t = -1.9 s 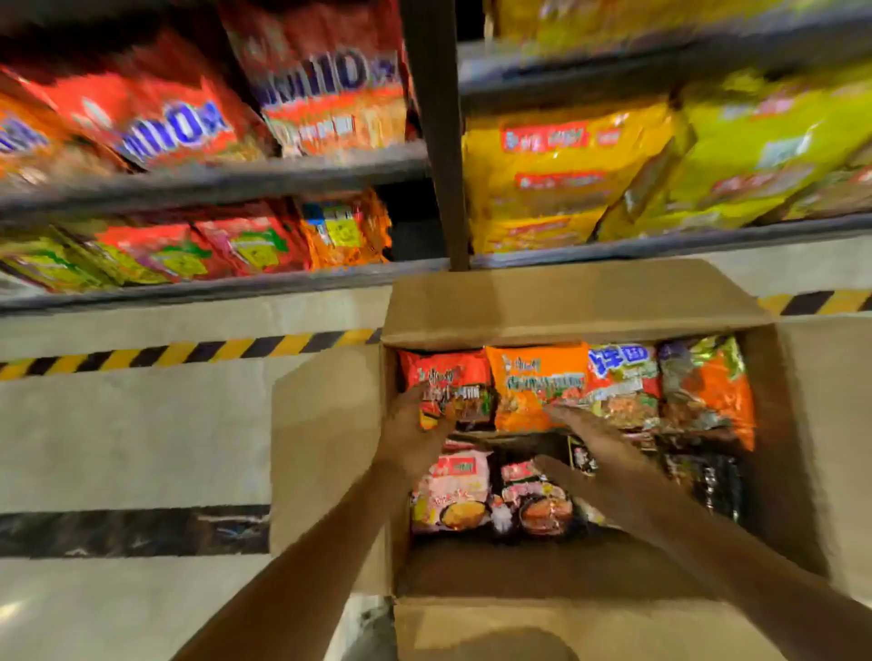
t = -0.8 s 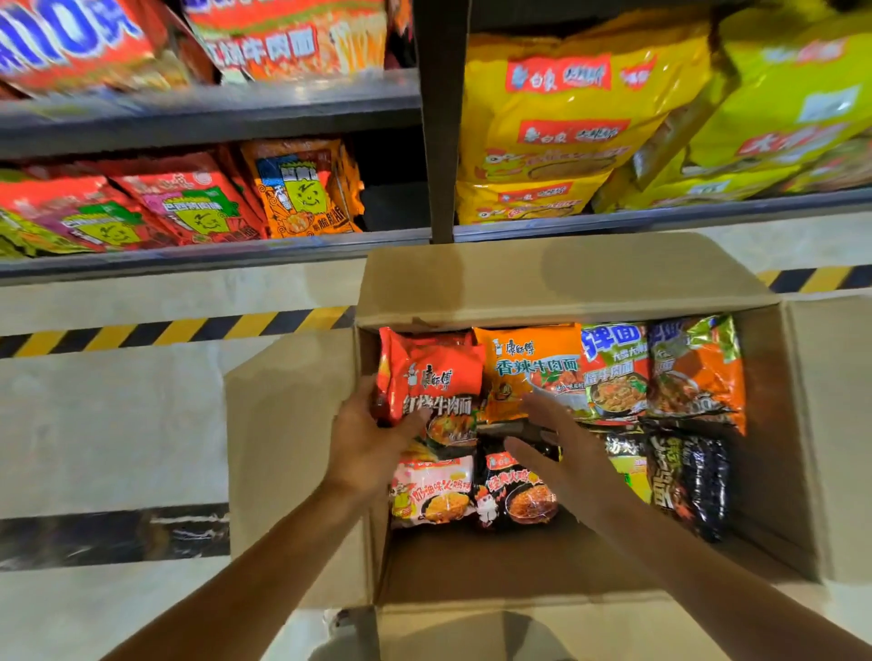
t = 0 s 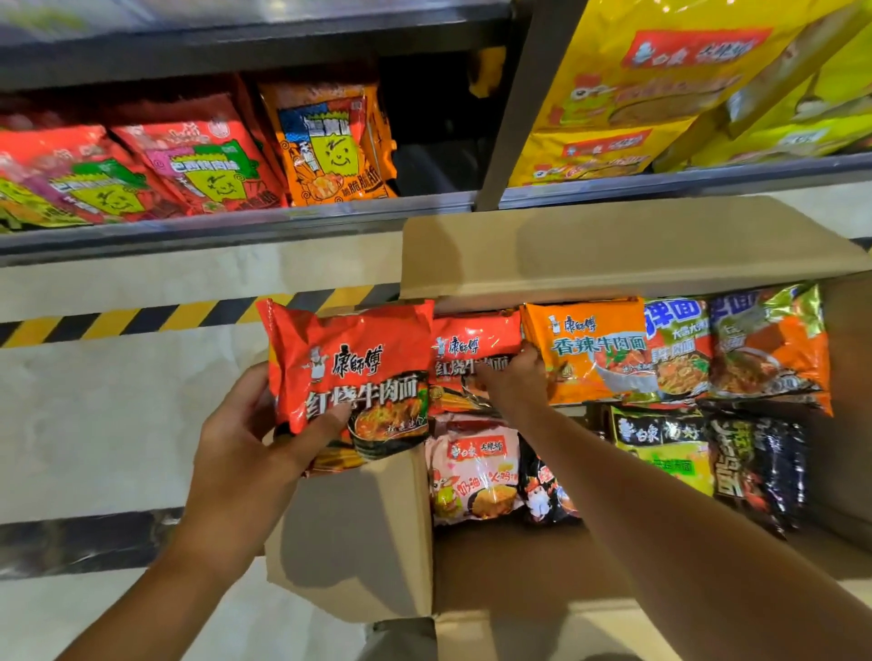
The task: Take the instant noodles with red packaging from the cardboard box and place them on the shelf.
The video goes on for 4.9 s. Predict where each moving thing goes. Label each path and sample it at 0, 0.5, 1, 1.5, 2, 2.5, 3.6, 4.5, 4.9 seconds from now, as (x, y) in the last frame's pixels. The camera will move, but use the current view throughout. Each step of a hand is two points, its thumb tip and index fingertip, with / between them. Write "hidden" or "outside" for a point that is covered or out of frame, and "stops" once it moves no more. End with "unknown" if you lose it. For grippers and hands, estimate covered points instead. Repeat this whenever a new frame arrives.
red instant noodle packet: (353, 380) (311, 376) hidden hidden hidden hidden hidden hidden hidden
left hand: (345, 408)/(315, 363) (304, 406)/(274, 363) unknown
right hand: (474, 363)/(521, 349) (514, 361)/(524, 354) unknown

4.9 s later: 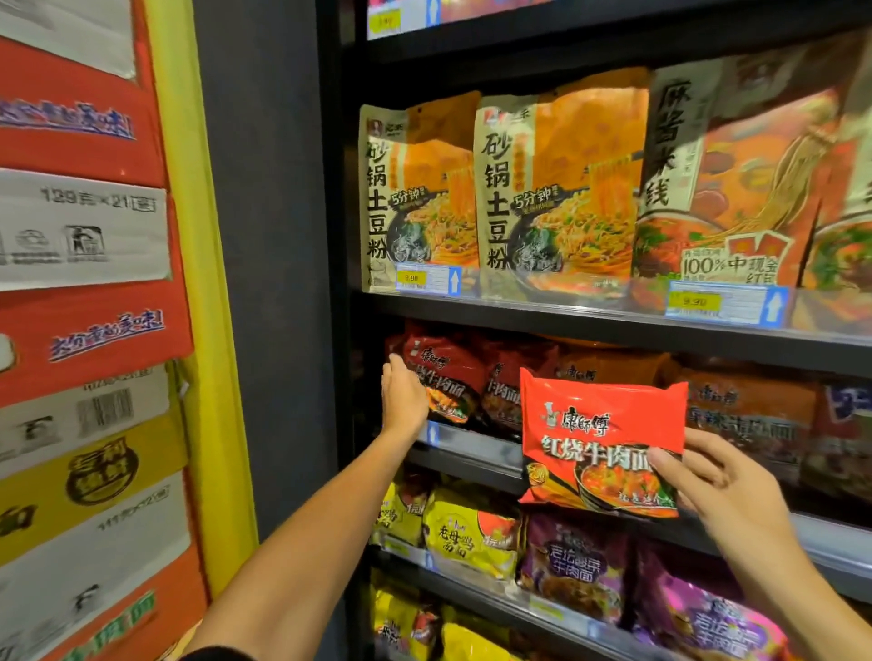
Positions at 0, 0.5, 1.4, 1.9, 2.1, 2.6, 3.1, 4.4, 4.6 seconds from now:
red instant noodle packet: (439, 377) (414, 379) (414, 379) (414, 379) (414, 379) hidden hidden hidden hidden
red instant noodle packet: (602, 444) (599, 424) (495, 396) (496, 396) (496, 396) hidden hidden hidden hidden
left hand: (404, 373)/(390, 357) (450, 404)/(422, 362) (411, 557)/(422, 504) (532, 590)/(539, 523) (624, 660)/(627, 583) unknown
right hand: (656, 456)/(659, 431) (643, 431)/(648, 410) (513, 409)/(556, 426) (623, 540)/(645, 467) outside/(779, 577) unknown

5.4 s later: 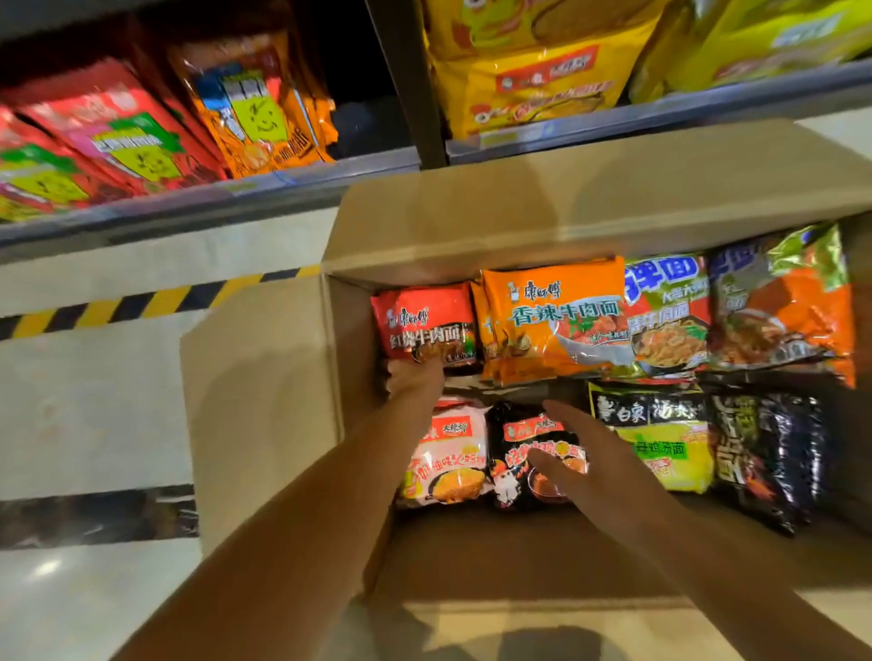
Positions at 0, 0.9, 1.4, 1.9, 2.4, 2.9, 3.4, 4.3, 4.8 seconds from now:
red instant noodle packet: (426, 328) (427, 324) (105, 297) (164, 284) (169, 284) outside hidden hidden hidden
red instant noodle packet: hidden hidden (392, 317) (420, 325) (420, 326) (396, 341) hidden hidden hidden
left hand: (433, 351)/(402, 367) (435, 352)/(411, 344) (96, 350)/(116, 308) (150, 329)/(171, 299) (157, 325)/(178, 298) outside/(25, 302) unknown
right hand: (534, 451)/(545, 397) (497, 458)/(507, 394) (411, 382)/(436, 345) (401, 331)/(459, 325) (407, 327)/(455, 332) (402, 348)/(438, 338) unknown

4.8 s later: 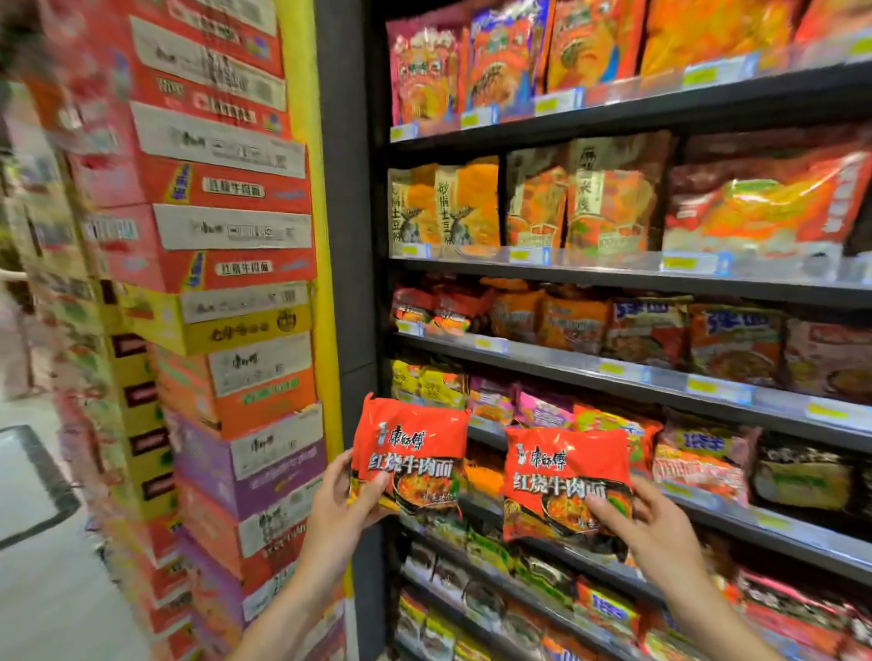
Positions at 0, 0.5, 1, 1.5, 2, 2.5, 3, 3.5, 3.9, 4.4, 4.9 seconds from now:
red instant noodle packet: (410, 457) (401, 384) (409, 322) (419, 293) (421, 300) (419, 298) stops
red instant noodle packet: (567, 482) (511, 396) (485, 347) (481, 331) (473, 328) (475, 322) (467, 302) (468, 310) (458, 307) (447, 305) (453, 310)
left hand: (384, 475)/(367, 450) (385, 397)/(377, 385) (394, 329)/(386, 317) (402, 295)/(397, 286) (407, 303)/(396, 293) (426, 334)/(421, 312) (422, 337)/(422, 317) (436, 326)/(438, 308) (431, 325)/(430, 306) (426, 324)/(422, 306) (433, 345)/(436, 326)
right hand: (593, 497)/(612, 462) (523, 404)/(533, 389) (493, 349)/(500, 339) (487, 334)/(494, 323) (477, 329)/(487, 320) (479, 324)/(487, 317) (470, 299)/(485, 309) (467, 322)/(490, 306) (445, 327)/(453, 317) (435, 328)/(438, 309) (466, 342)/(470, 323)

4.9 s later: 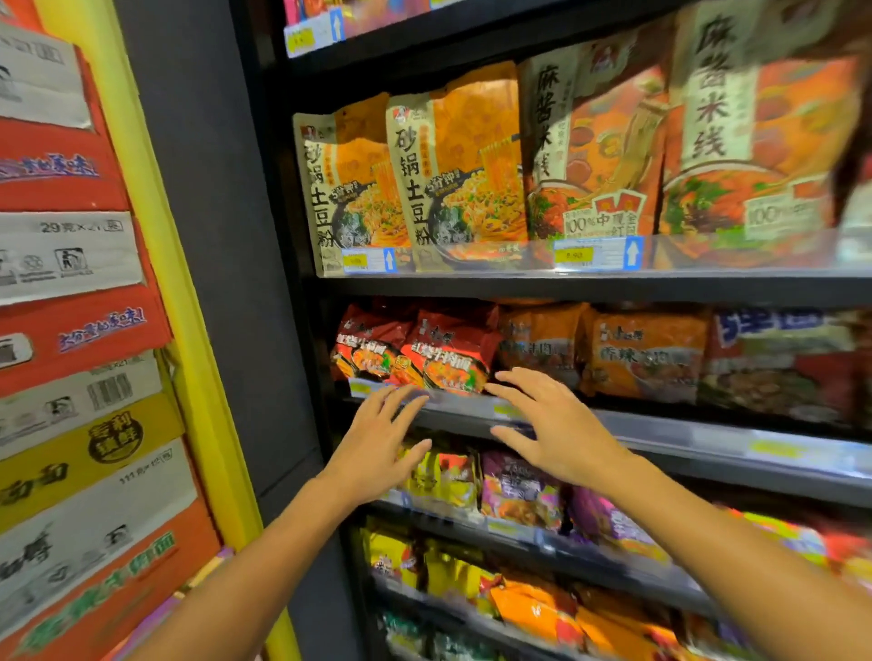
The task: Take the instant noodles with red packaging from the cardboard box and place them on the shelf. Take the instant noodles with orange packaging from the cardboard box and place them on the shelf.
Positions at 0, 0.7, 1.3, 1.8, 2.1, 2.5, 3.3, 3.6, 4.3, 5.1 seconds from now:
left hand: (430, 438)/(424, 393) outside unknown
right hand: (494, 428)/(489, 385) outside unknown

